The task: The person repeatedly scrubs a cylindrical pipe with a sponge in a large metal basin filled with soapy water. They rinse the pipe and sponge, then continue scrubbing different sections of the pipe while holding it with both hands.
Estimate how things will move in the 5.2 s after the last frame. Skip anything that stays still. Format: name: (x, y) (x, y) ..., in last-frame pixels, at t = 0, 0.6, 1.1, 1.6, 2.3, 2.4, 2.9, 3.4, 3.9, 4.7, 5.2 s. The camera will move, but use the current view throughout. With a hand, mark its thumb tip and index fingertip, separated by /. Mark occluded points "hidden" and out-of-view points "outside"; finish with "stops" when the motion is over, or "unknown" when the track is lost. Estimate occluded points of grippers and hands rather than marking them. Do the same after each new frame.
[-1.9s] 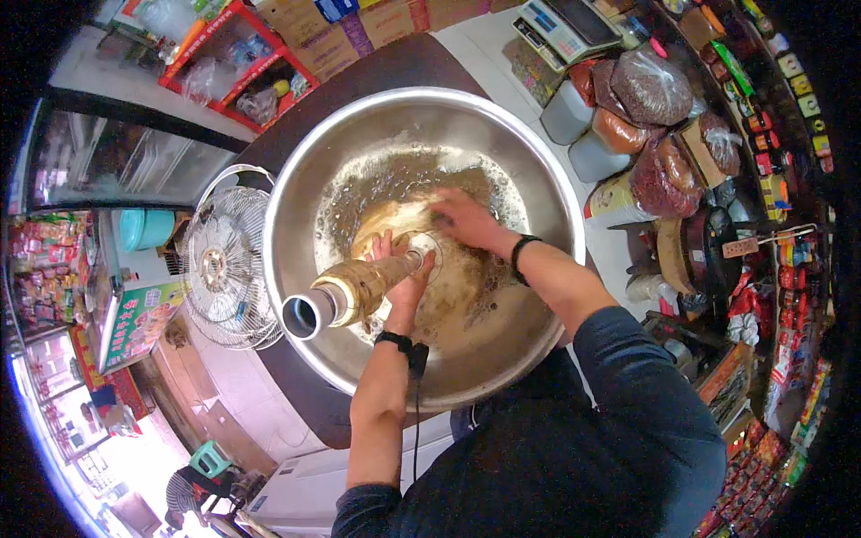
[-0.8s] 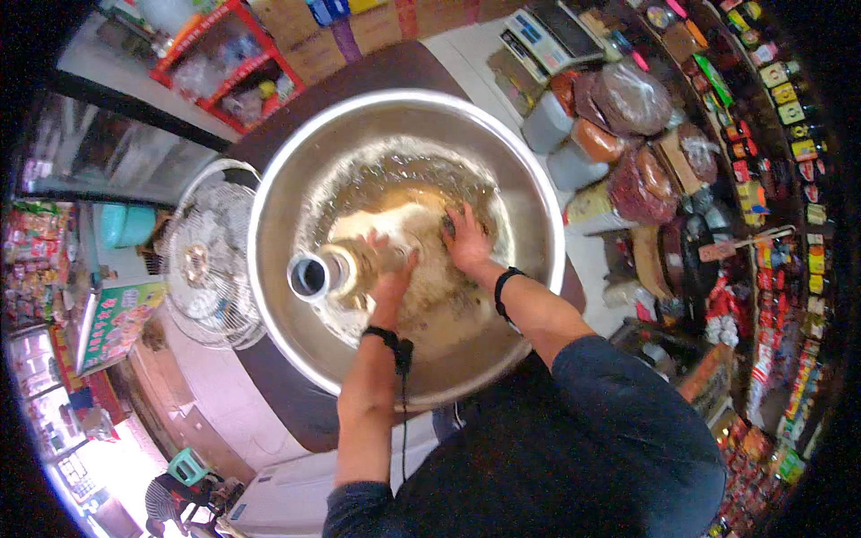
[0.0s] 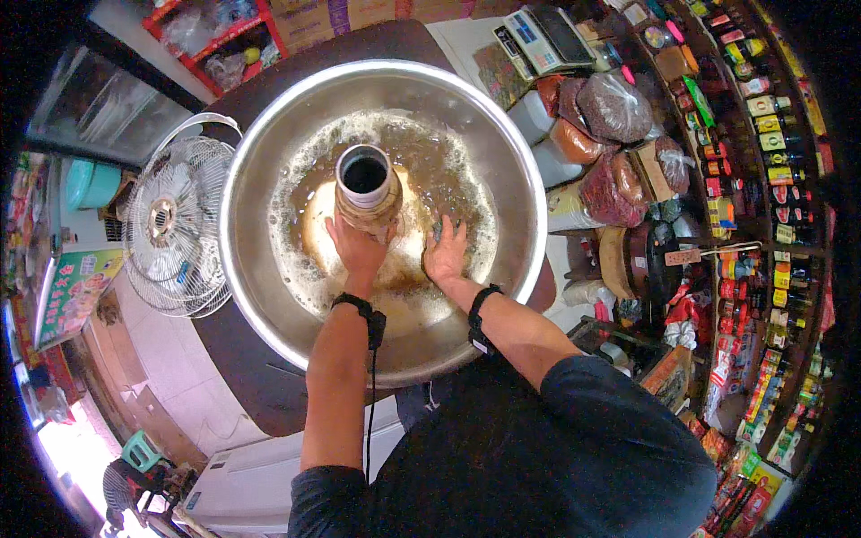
white fan stand pipe with round base: (369, 204) (377, 205) (382, 197) (380, 215) (339, 235) (336, 241) (321, 257) (334, 245) (336, 240) (344, 244) (348, 215)
small dark scouring sponge: (437, 230) (407, 228) (440, 236) (412, 170) (417, 222) (411, 217) (373, 166) (373, 163) (420, 192) (378, 171) (422, 185)
left hand: (391, 224)/(362, 201) (392, 223)/(373, 201) (391, 222)/(360, 200) (394, 222)/(369, 210) (387, 221)/(374, 227) (380, 218)/(370, 226) (381, 225)/(362, 228) (385, 231)/(364, 227) (387, 228)/(367, 226) (386, 228)/(371, 225) (390, 219)/(369, 214)
right hand: (429, 235)/(445, 215) (411, 235)/(395, 204) (432, 230)/(452, 212) (409, 177)/(414, 153) (409, 231)/(415, 208) (405, 226)/(411, 204) (370, 177)/(367, 159) (372, 174)/(375, 147) (423, 196)/(422, 168) (385, 185)/(380, 163) (417, 197)/(416, 178)

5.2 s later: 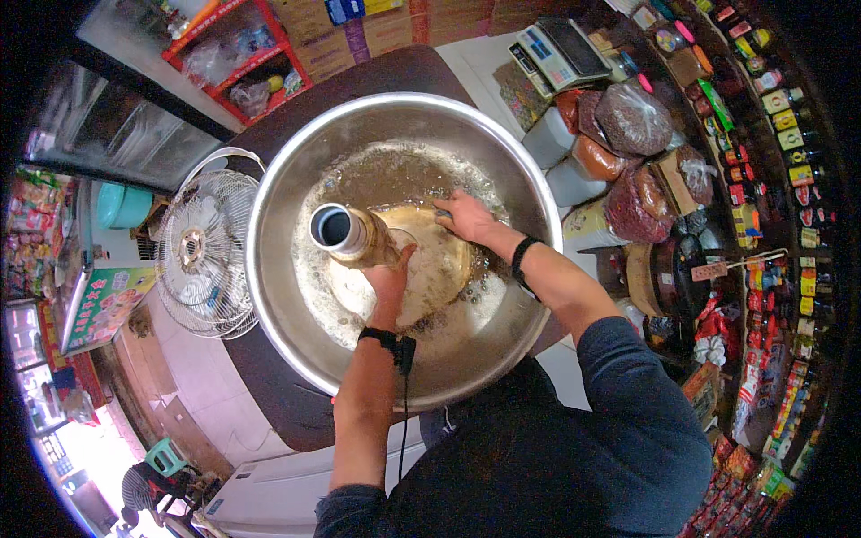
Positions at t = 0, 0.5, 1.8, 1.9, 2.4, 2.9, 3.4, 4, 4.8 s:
white fan stand pipe with round base: (371, 243) (389, 252) (387, 227) (387, 225) (393, 220) (404, 211) (432, 211) (426, 222) (407, 219)
small dark scouring sponge: (443, 213) (420, 186) (443, 216) (444, 244) (445, 275) (427, 303) (448, 296) (451, 271) (455, 237)
right hand: (438, 225)/(437, 205) (427, 188)/(417, 178) (450, 219)/(442, 210) (453, 251)/(444, 240) (450, 277)/(439, 271) (436, 301)/(427, 291) (452, 301)/(448, 288) (438, 191)/(432, 181) (462, 234)/(452, 219)

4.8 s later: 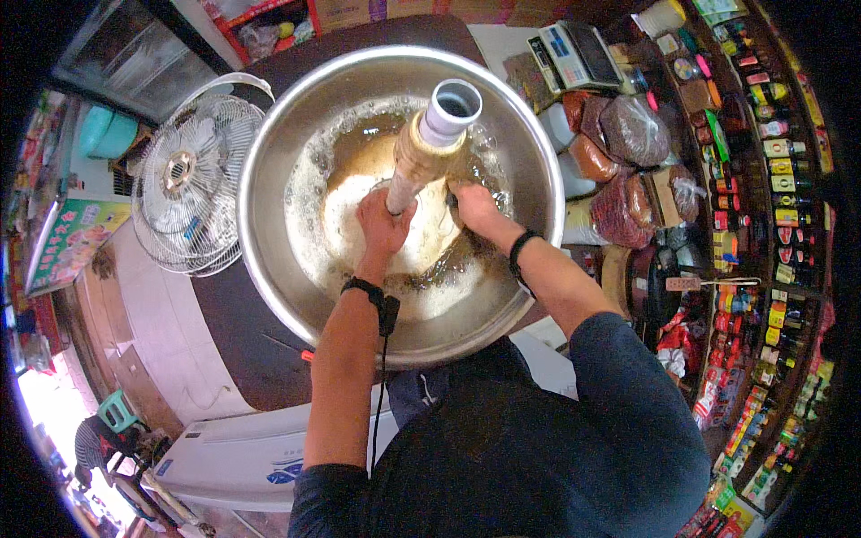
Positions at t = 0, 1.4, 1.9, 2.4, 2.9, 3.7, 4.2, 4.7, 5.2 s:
white fan stand pipe with round base: (413, 172) (376, 157) (376, 157) (345, 171) (360, 170) (402, 236) (425, 251) (421, 265) (430, 258)
small dark scouring sponge: (452, 202) (424, 245) (363, 241) hidden hidden hidden hidden hidden hidden
left hand: (416, 204)/(395, 195) (419, 255)/(411, 241) (364, 253)/(348, 235) (401, 273)/(394, 275) (396, 256)/(390, 257) (325, 189)/(309, 186) (375, 215)/(358, 204) (355, 263)/(338, 275) (337, 186)/(319, 174)
right hand: (460, 200)/(451, 184) (435, 251)/(421, 222) (443, 231)/(423, 200) (428, 238)/(387, 189) (418, 232)/(369, 181) (406, 213)/(370, 196) (369, 193)/(343, 176) (357, 187)/(336, 172) (364, 190)/(344, 170)

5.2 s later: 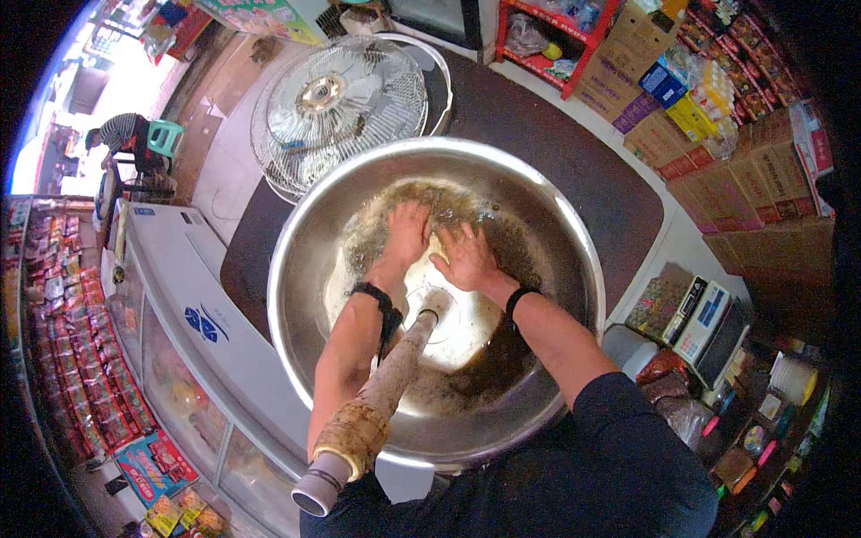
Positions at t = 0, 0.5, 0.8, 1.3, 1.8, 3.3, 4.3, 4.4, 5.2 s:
white fan stand pipe with round base: (398, 366) (397, 367) (403, 357) (410, 348) (432, 345) (415, 364) (401, 379) stops
left hand: (427, 228)/(427, 205) (367, 304)/(350, 291) (408, 245)/(398, 228) (387, 308)/(361, 298) (412, 256)/(392, 236) (378, 325)/(357, 316) (385, 284)/(377, 265) (392, 273)/(384, 254) (411, 252)/(409, 228)
right hand: (435, 259)/(442, 226) (436, 255)/(437, 222) (436, 256)/(437, 228) (442, 254)/(444, 223) (459, 270)/(472, 241) (438, 329)/(429, 321) (424, 340)/(423, 329) stops

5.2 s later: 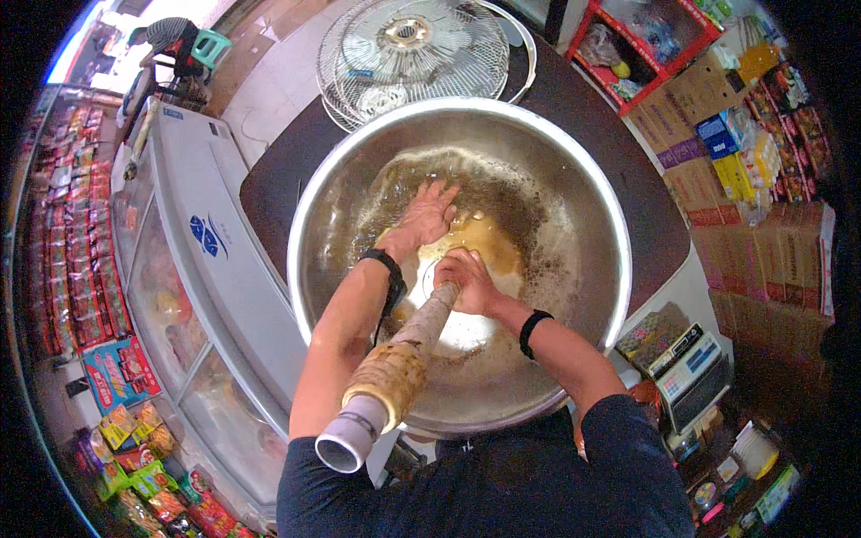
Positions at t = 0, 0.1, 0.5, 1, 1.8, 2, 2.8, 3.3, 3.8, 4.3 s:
white fan stand pipe with round base: (420, 332) (425, 326) (422, 308) (425, 300) (419, 326) (413, 335) (412, 343) (410, 336) (422, 337) (404, 338)
small dark scouring sponge: hidden hidden hidden (443, 197) (470, 205) (401, 235) hidden hidden hidden hidden
left hand: (447, 211)/(451, 188) (433, 218)/(432, 192) (394, 263)/(372, 248) (447, 208)/(439, 181) (466, 207)/(464, 190) (406, 238)/(401, 212) (414, 251)/(410, 223) (402, 251)/(399, 223) (476, 219)/(489, 201) (410, 241)/(414, 218)

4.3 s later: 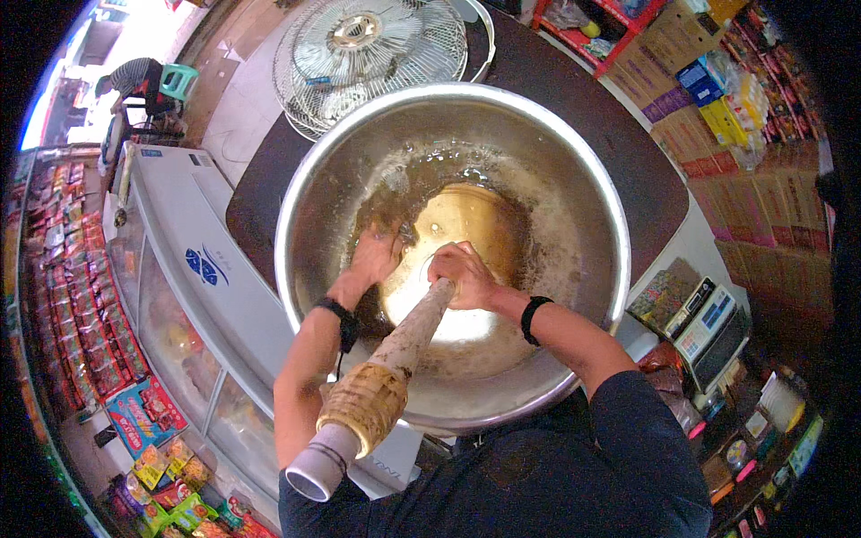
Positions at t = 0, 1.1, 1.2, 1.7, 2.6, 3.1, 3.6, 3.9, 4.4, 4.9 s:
white fan stand pipe with round base: (406, 339) (407, 348) (407, 346) (412, 335) (417, 303) (401, 331) (397, 332) (393, 334) (398, 332) (390, 335)
left hand: (399, 239)/(399, 215) (394, 254)/(385, 230) (406, 232)/(401, 209) (421, 211)/(417, 186) (443, 201)/(434, 177) (450, 208)/(452, 181) (394, 224)/(389, 201) (461, 215)/(464, 199) (403, 221)/(399, 195) (453, 220)/(462, 195)

